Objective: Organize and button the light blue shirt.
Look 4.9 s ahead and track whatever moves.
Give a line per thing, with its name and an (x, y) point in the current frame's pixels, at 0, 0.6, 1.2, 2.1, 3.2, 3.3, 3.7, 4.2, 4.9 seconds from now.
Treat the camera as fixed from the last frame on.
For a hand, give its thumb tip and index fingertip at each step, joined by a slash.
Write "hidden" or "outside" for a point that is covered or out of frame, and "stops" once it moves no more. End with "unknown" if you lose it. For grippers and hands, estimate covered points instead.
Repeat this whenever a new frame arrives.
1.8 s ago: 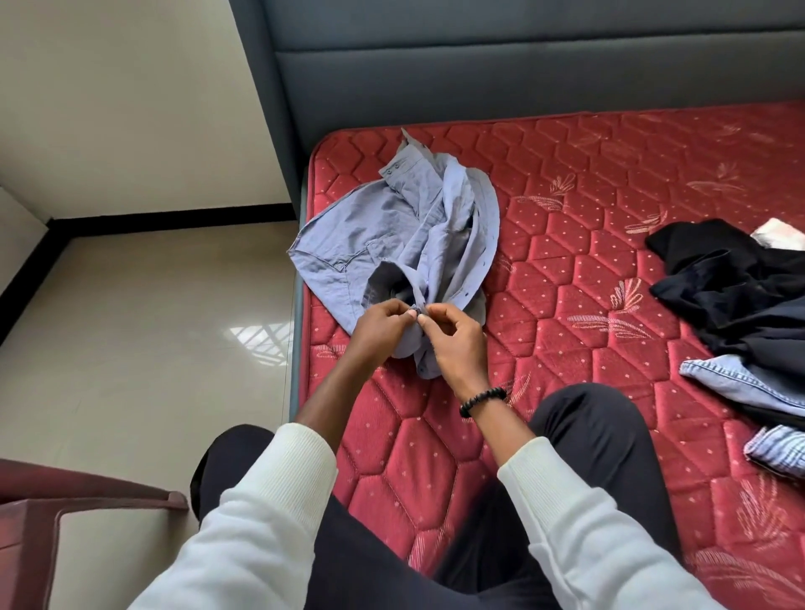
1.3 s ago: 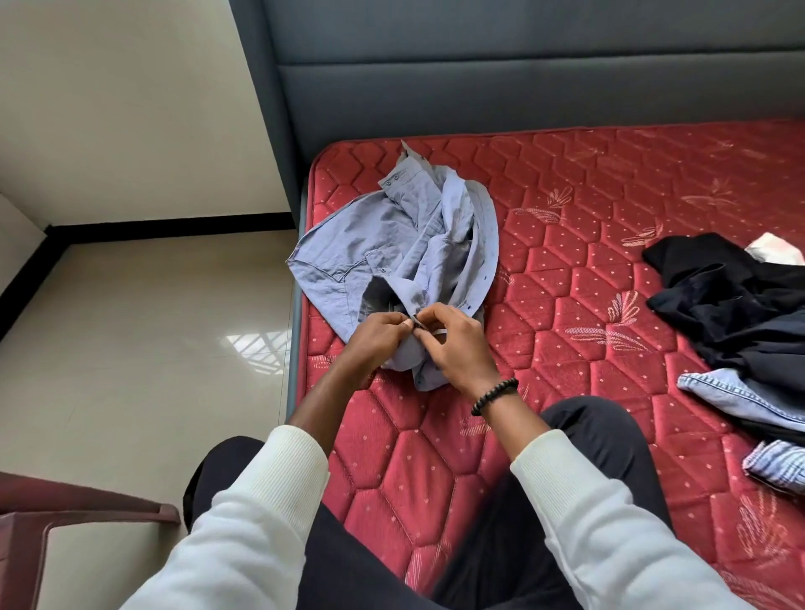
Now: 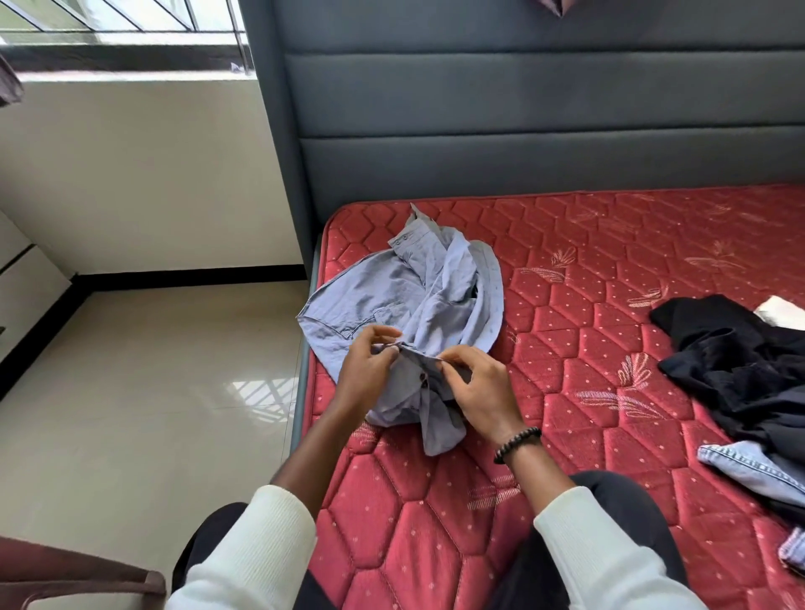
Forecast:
left hand: (396, 352)/(399, 339) (403, 350)/(408, 355) (403, 366)/(406, 351) (398, 381)/(402, 357) (393, 376)/(404, 366) (404, 386)/(406, 369) (413, 393)/(402, 365) (412, 402)/(404, 376) (414, 397)/(409, 377)
right hand: (443, 367)/(441, 363) (435, 362)/(438, 361) (416, 368)/(418, 369) (423, 388)/(427, 383) (437, 387)/(432, 383) (430, 385)/(431, 383) (426, 378)/(423, 383) (417, 395)/(418, 393) (419, 403)/(424, 400)

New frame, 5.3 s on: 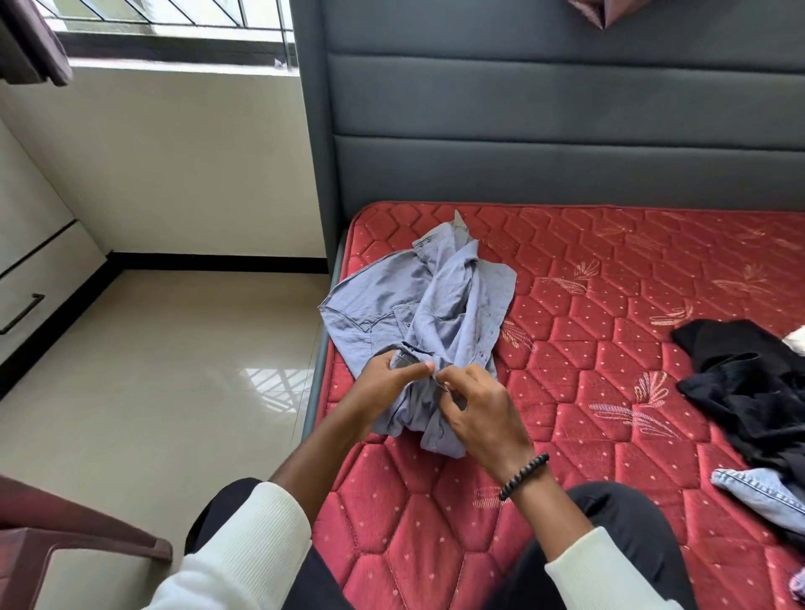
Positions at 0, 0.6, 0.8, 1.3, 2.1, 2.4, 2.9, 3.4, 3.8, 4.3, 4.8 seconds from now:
light blue button-up shirt: (425, 317) (425, 317) (426, 319) (425, 322) (423, 329) (424, 327) (412, 332) (405, 340) (419, 287) (395, 330) (399, 319)
left hand: (430, 368)/(427, 367) (433, 374)/(416, 385) (443, 391)/(437, 373) (443, 398)/(438, 396) (429, 442)/(400, 406) (403, 399)/(404, 390) (409, 420)/(379, 426) (410, 413)/(392, 403) (428, 225)/(452, 208) (444, 357)/(429, 343) (429, 345)/(415, 342)
right hand: (441, 395)/(436, 381) (443, 373)/(444, 367) (430, 366)/(442, 372) (472, 398)/(472, 405) (426, 449)/(433, 415) (440, 406)/(434, 386) (429, 381)/(434, 379) (414, 410)/(419, 411) (511, 228)/(509, 236) (456, 344)/(461, 350) (439, 345)/(444, 342)

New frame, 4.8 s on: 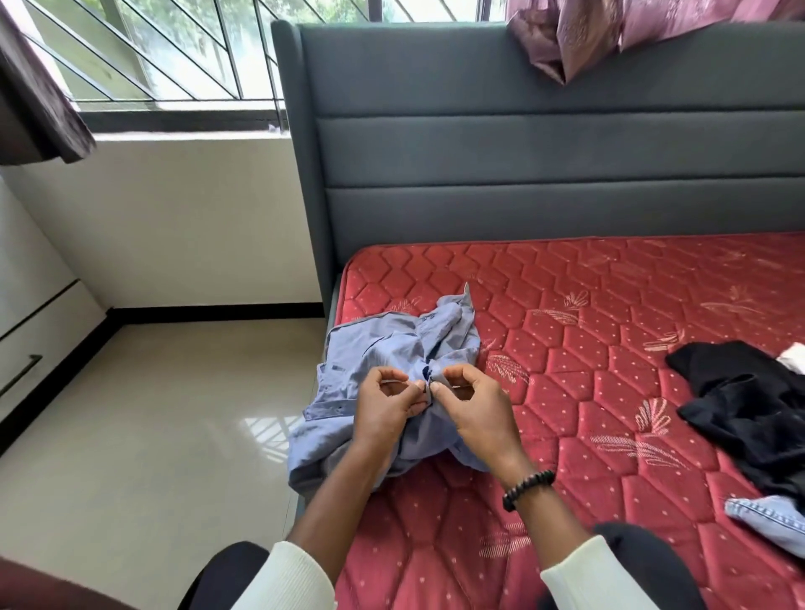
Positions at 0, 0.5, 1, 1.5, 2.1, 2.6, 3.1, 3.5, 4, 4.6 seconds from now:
light blue button-up shirt: (390, 362) (391, 374) (395, 383) (392, 382) (392, 386) (388, 387) (385, 372) (388, 399) stops
left hand: (421, 386)/(407, 384) (418, 409)/(402, 403) (429, 421)/(410, 418) (443, 418)/(438, 414) (398, 416)/(398, 406) (382, 430)/(370, 432) (408, 404)/(410, 397) (393, 455)/(403, 448) (420, 454)/(410, 445) (419, 470)/(428, 435)
right hand: (431, 385)/(435, 382) (427, 410)/(436, 408) (434, 431)/(437, 426) (458, 419)/(453, 420) (430, 454)/(439, 429) (445, 407)/(452, 408) (416, 397)/(418, 396) (411, 439)/(418, 437) (430, 454)/(430, 448) (428, 469)/(423, 461)

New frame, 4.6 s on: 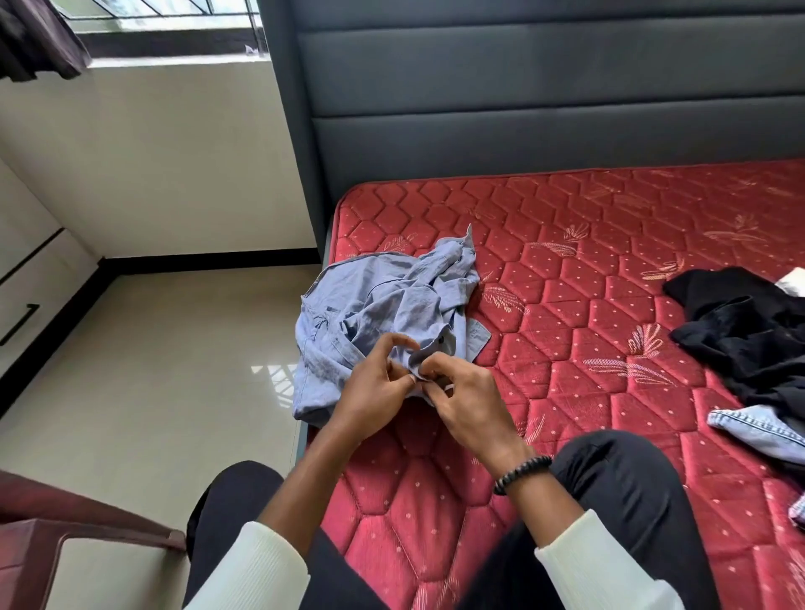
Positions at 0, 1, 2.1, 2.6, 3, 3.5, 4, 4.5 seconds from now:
light blue button-up shirt: (384, 321) (387, 318) (406, 327) (427, 314) (410, 312) (408, 326) (405, 319) (407, 317)
left hand: (412, 384)/(421, 350) (372, 326)/(386, 318) (380, 280)/(389, 274) (449, 241)/(445, 238) (508, 276)/(501, 268) (487, 323)/(473, 310) (471, 342)/(474, 312) (474, 336)/(471, 339)
right hand: (422, 384)/(416, 375) (434, 360)/(430, 359) (483, 313)/(482, 302) (495, 234)/(491, 236) (498, 273)/(498, 271) (495, 318)/(489, 320) (480, 342)/(481, 333) (481, 343)/(486, 342)

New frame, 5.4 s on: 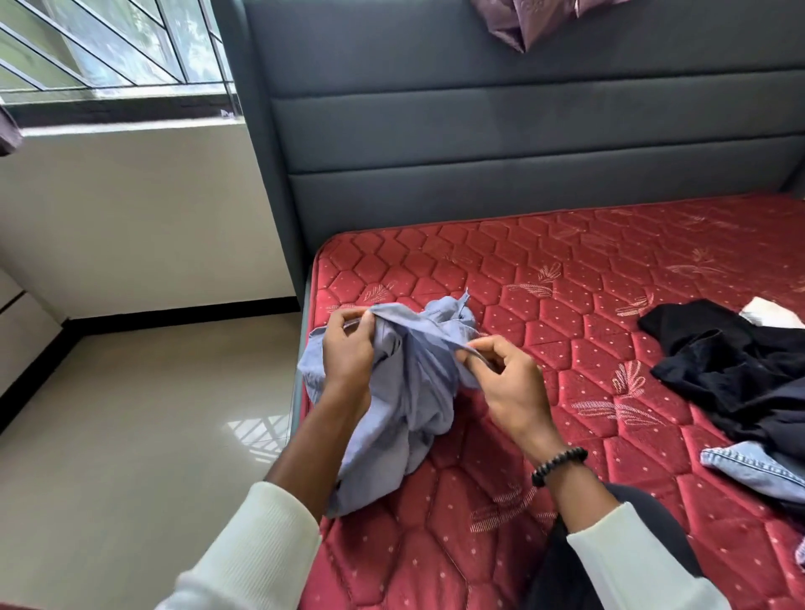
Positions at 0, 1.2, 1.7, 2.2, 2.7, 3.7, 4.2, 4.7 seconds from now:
light blue button-up shirt: (392, 384) (397, 367) (400, 380) (395, 380) (391, 381) (391, 380) (397, 401) (402, 397)
left hand: (368, 313)/(368, 310) (444, 386)/(427, 375) (437, 404)/(452, 376) (438, 408)/(433, 380) (433, 411)/(428, 384) (442, 403)/(435, 409) (398, 354)/(391, 329) (418, 360)/(403, 370)
right hand: (458, 354)/(463, 357) (443, 365)/(445, 373) (458, 406)/(451, 394) (441, 411)/(444, 406) (440, 413)/(440, 406) (458, 398)/(461, 397) (477, 369)/(471, 365) (471, 324)/(488, 356)

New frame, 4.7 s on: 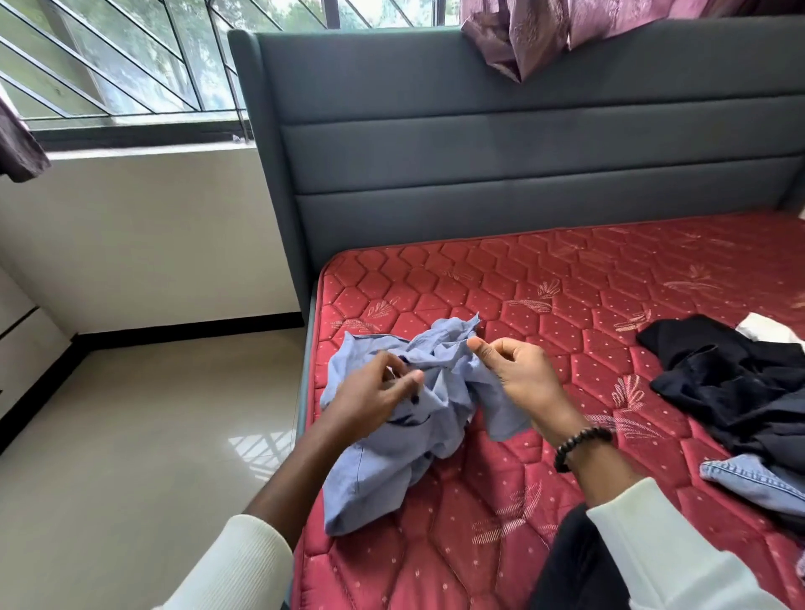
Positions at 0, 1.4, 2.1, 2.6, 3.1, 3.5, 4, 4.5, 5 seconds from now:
left hand: (421, 373)/(406, 383) (443, 407)/(448, 426) (449, 414)/(459, 421) (452, 433)/(457, 433) (468, 427)/(457, 435) (445, 425)/(456, 434) (443, 421)/(450, 422) (454, 428)/(451, 417) (453, 423)/(438, 409)
right hand: (471, 338)/(487, 369) (473, 410)/(471, 401) (448, 440)/(454, 417) (467, 422)/(472, 416) (468, 427)/(461, 426) (447, 433)/(458, 424) (463, 440)/(463, 439) (452, 445)/(459, 438) (454, 441)/(458, 427)

